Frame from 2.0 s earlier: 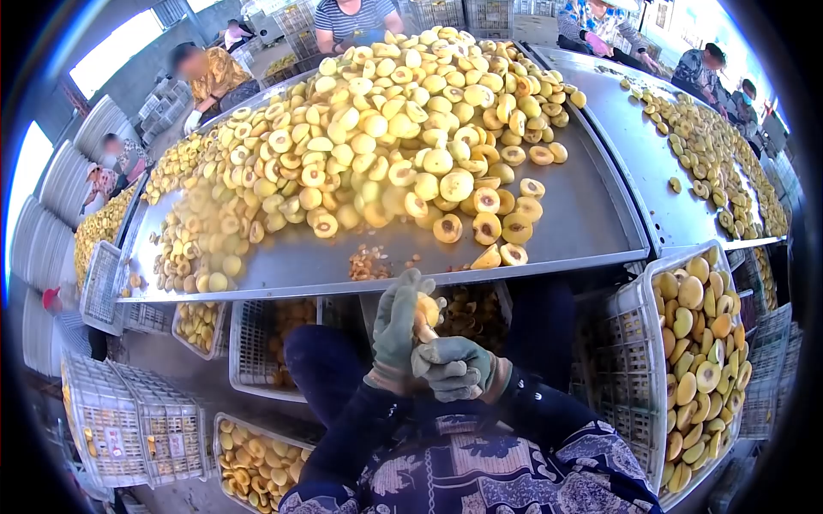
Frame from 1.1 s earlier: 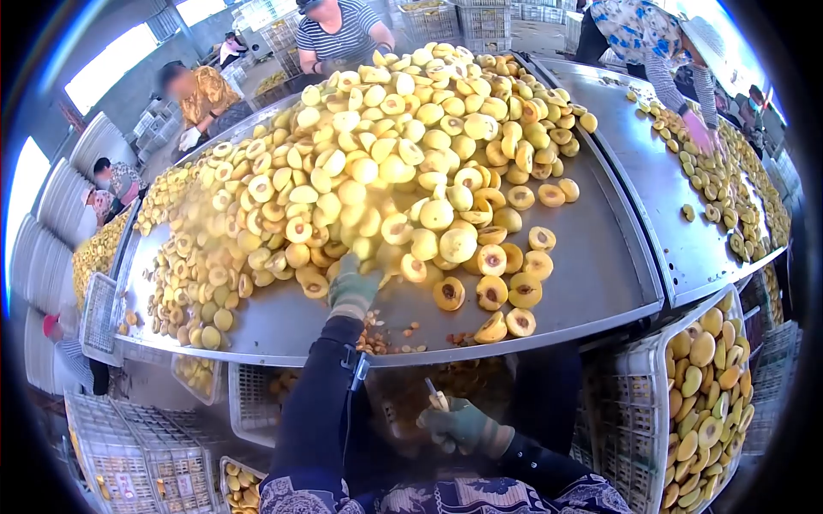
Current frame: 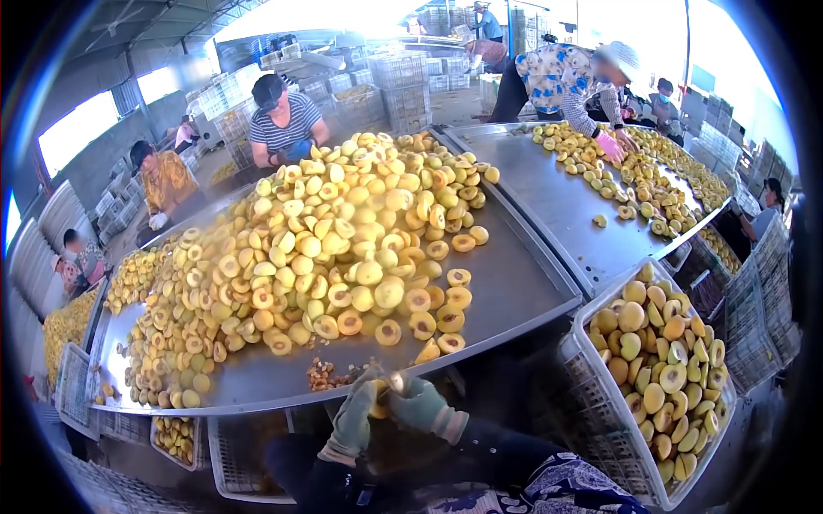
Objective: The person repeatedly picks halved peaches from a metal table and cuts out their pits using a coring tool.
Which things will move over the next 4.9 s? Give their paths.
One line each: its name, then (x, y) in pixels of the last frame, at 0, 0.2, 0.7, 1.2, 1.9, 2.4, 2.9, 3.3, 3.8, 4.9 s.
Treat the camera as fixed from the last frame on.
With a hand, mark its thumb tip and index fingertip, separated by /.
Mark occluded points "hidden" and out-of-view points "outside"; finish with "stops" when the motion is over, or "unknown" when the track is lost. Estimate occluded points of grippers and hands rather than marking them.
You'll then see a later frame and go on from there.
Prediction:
metal coring tool: (396, 382) (397, 392) (395, 405) (379, 431) (363, 440) (363, 429) (378, 413) (366, 382) (364, 403) (376, 428)
yellow peach half: (379, 402) (382, 411) (366, 417) (358, 423) (354, 425) (324, 416) hidden hidden hidden hidden
yellow peach half: (279, 343) (279, 343) (279, 343) (279, 343) (279, 343) (279, 343) (279, 343) (302, 362) (343, 403) (360, 419)
left hand: (370, 389)/(384, 376) (370, 397)/(376, 383) (352, 406)/(353, 389) (335, 412)/(345, 394) (330, 409)/(340, 398) (308, 406)/(304, 394) (275, 351)/(257, 338) (308, 363)/(305, 358) (325, 390)/(338, 374) (345, 394)/(365, 393)
right hand: (383, 390)/(379, 386) (383, 403)/(378, 391) (383, 419)/(379, 414) (371, 443)/(372, 433) (359, 458)/(363, 463) (372, 444)/(363, 460) (372, 427)/(370, 437) (354, 394)/(355, 397) (350, 414)/(344, 405) (372, 448)/(374, 451)

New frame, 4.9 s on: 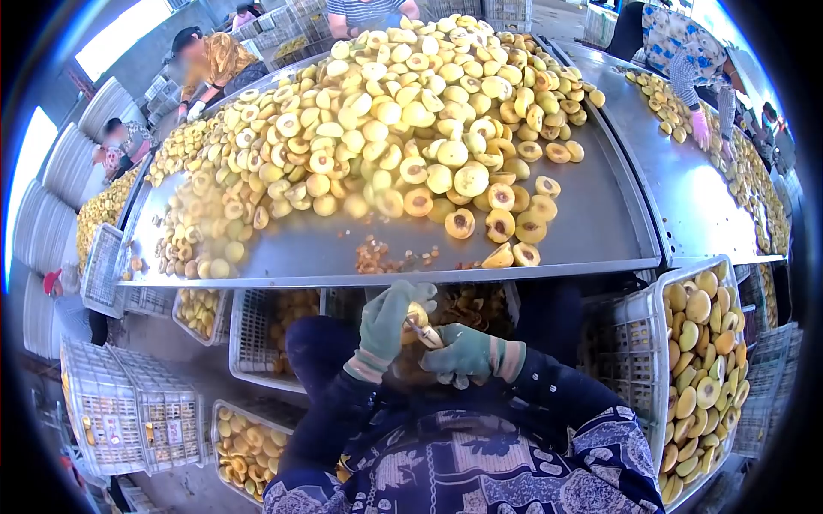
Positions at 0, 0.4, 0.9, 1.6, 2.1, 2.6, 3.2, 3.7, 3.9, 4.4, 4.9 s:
metal coring tool: (428, 335) (417, 335) (437, 320) (453, 284) (461, 286) (464, 285) (482, 258) (472, 294) (451, 304) (458, 309) (428, 334)
yellow peach half: (388, 203) (388, 203) (388, 203) hidden hidden hidden (420, 229) (436, 307) (429, 323) (403, 314) (415, 322)
left hand: (403, 287)/(424, 289) (394, 282)/(411, 278) (304, 260)/(294, 252) (389, 220)/(378, 206) (424, 233)/(386, 193) (401, 217)/(389, 196) (427, 246)/(419, 201) (429, 300)/(442, 280) (416, 296)/(443, 297) (383, 299)/(402, 276) (390, 303)/(408, 281)
right hand: (419, 360)/(417, 361) (420, 355)/(403, 368) (424, 335)/(411, 343) (437, 292)/(438, 300) (444, 292)/(443, 294) (445, 296)/(443, 295) (458, 262)/(455, 267) (446, 309)/(436, 295) (438, 321)/(431, 305) (433, 330)/(431, 328) (416, 351)/(413, 329)

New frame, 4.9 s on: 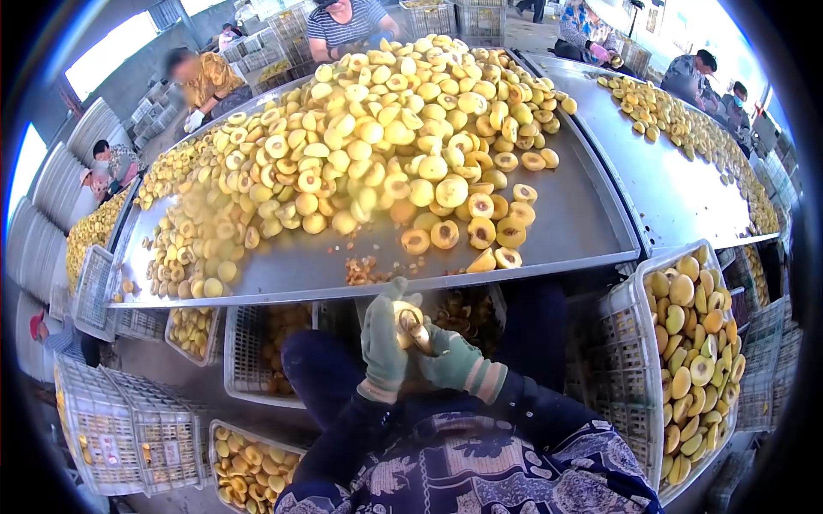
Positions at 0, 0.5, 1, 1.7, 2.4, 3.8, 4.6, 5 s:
metal coring tool: (419, 335) (424, 341) (424, 352) (419, 352) (398, 347) (433, 312) (409, 350) (412, 347)
yellow peach half: (406, 321) (411, 325) (412, 332) (410, 336) (381, 322) hidden hidden hidden
yellow peach half: (415, 240) (415, 240) (415, 240) (415, 240) (415, 240) (398, 311) (399, 326) (401, 323)
left hand: (382, 305)/(398, 285) (392, 304)/(410, 294) (394, 308)/(413, 302) (399, 312)/(415, 309) (348, 304)/(354, 288) (379, 288)/(404, 284) (369, 299)/(398, 292) (372, 298)/(399, 290)
right hand: (409, 351)/(404, 332) (414, 360)/(409, 359) (415, 376)/(420, 382) (417, 374)/(422, 365) (403, 359)/(395, 380) (421, 328)/(421, 312) (405, 366)/(404, 358) (409, 370)/(415, 380)

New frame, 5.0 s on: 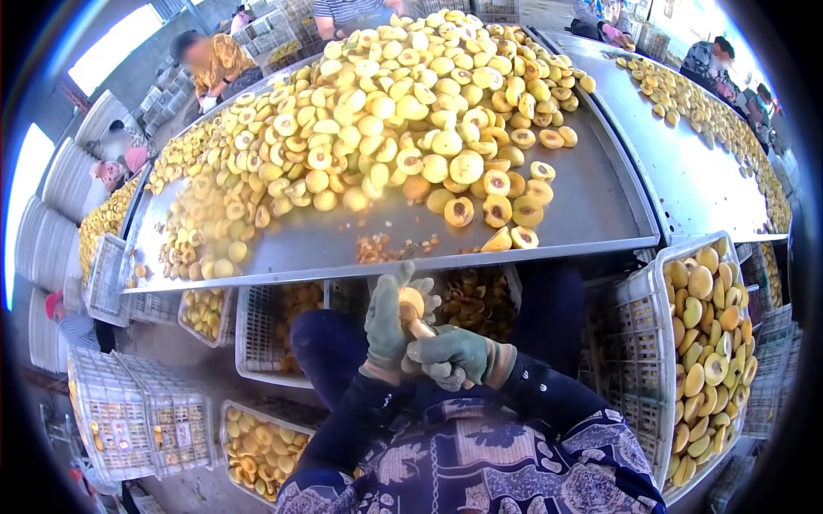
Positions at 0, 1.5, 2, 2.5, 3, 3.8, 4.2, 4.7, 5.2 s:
metal coring tool: (420, 330) (476, 298) (471, 260) (432, 311) (432, 323) (442, 313) (464, 303) (535, 265) (458, 297)
yellow peach half: (459, 212) (469, 201) (445, 259) (418, 297) (424, 305) (379, 288) hidden hidden hidden
yellow peach half: (498, 240) (498, 240) (498, 240) (498, 240) (498, 240) (498, 240) (498, 240) (491, 234) (433, 286)
left hand: (380, 278)/(409, 269) (480, 217)/(452, 195) (442, 265)/(449, 242) (386, 278)/(404, 256) (396, 274)/(418, 267) (363, 268)/(368, 253) (365, 252)/(359, 239) (498, 248)/(501, 220) (411, 259)/(435, 247)
right hand: (417, 355)/(423, 365) (465, 312)/(466, 323) (456, 267)/(447, 272) (424, 329)/(428, 313) (430, 342)/(433, 325) (447, 332)/(429, 353) (453, 319)/(456, 328) (520, 269)/(509, 277) (443, 310)/(450, 298)

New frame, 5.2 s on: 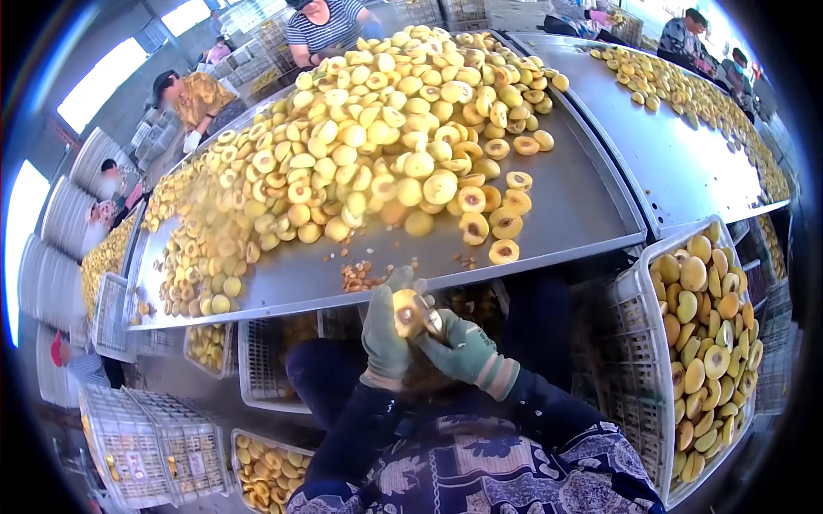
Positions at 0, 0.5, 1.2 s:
metal coring tool: (432, 321) (419, 349) (418, 358)
yellow peach half: (408, 312) (406, 329) (411, 335)
left hand: (380, 290)/(406, 274) (379, 308)/(402, 298) (388, 312)/(407, 304)
right hand: (418, 335)/(425, 323) (416, 369)/(420, 350) (409, 378)/(405, 376)

